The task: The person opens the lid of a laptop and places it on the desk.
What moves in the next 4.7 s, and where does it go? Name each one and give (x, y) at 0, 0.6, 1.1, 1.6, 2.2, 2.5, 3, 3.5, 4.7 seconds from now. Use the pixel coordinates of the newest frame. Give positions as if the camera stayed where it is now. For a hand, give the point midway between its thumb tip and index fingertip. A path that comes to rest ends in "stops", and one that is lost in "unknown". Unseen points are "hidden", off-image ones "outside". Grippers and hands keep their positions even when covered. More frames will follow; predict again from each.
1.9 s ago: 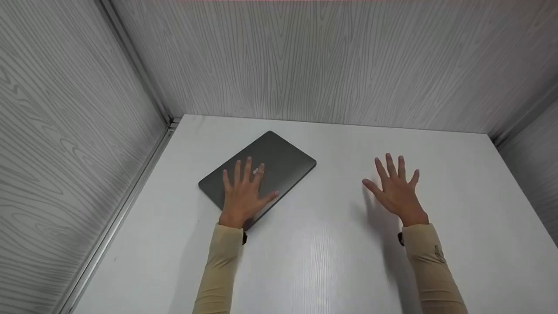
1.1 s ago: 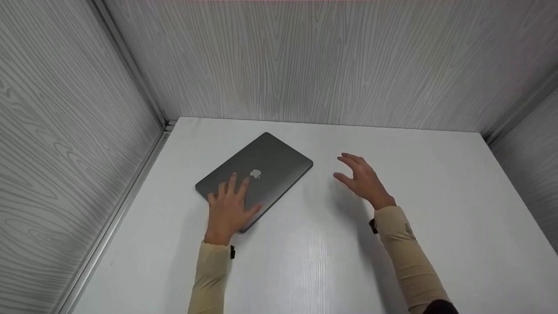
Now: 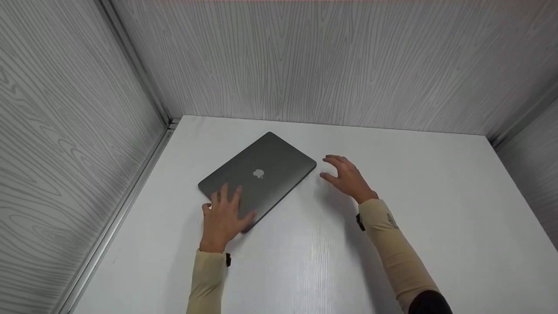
left hand: (245, 196) (242, 199) (238, 205) (240, 206) (241, 210) stops
right hand: (318, 163) (310, 165) (302, 166) (298, 171) (292, 170) (289, 170) stops

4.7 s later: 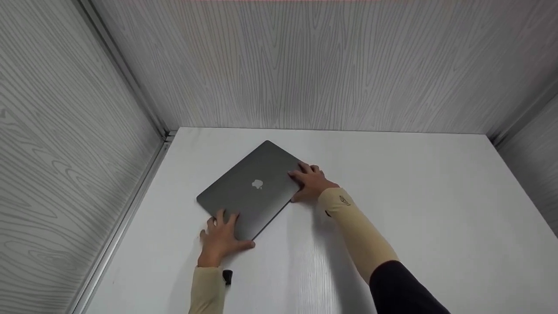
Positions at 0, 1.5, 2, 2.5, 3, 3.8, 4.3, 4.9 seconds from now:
gray Apple laptop: (257, 186) (258, 187) (261, 187) (263, 186) (262, 186) (264, 187) (269, 186) (272, 185)
right hand: (286, 182) (289, 182) (290, 183) (292, 184) (292, 184) (295, 185) (300, 187) (303, 187)

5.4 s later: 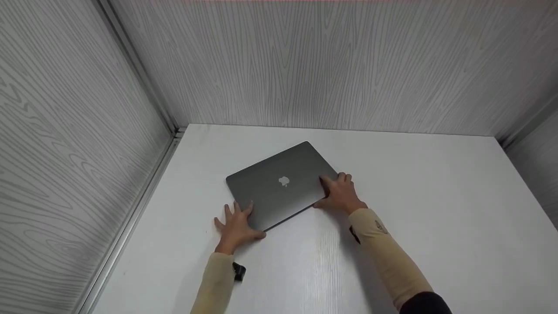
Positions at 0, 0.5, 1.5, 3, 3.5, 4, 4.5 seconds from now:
gray Apple laptop: (283, 183) (288, 183) (301, 183) (313, 183) stops
left hand: (256, 214) (260, 213) (270, 211) (280, 209) unknown
right hand: (314, 187) (319, 188) (333, 190) (344, 192) stops

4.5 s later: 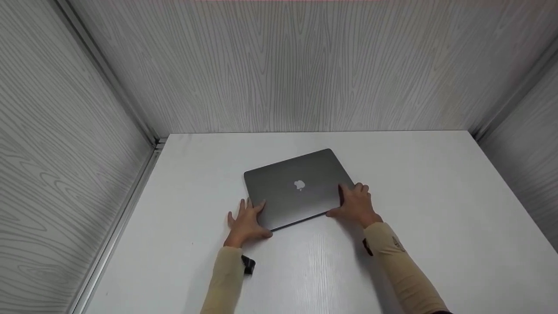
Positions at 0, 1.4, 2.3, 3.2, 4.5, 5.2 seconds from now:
gray Apple laptop: (299, 187) (309, 187) (313, 186) (320, 187) stops
left hand: (265, 213) (272, 210) (275, 211) stops
right hand: (330, 195) (340, 198) (343, 198) (350, 201) stops

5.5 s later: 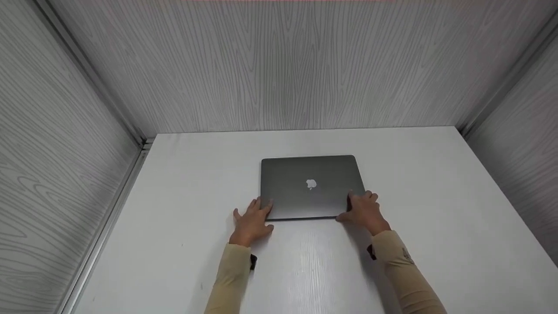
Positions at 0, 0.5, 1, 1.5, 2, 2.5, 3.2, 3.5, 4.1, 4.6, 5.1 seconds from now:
right hand: (340, 201) (324, 202) (310, 203) (311, 202) (309, 203) (309, 203) (310, 203) (309, 204) (314, 205) (335, 204) (356, 204)

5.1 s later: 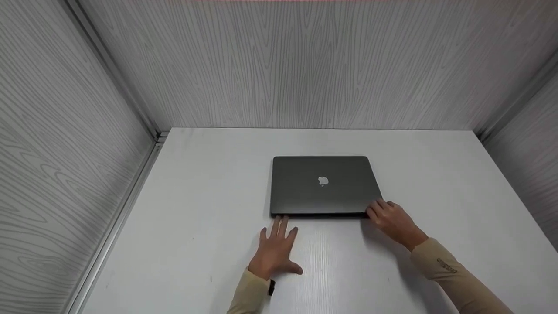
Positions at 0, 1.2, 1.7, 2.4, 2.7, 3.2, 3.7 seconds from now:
right hand: (368, 205) (380, 198) (377, 191) (375, 185) (376, 176) (379, 157) (380, 146)

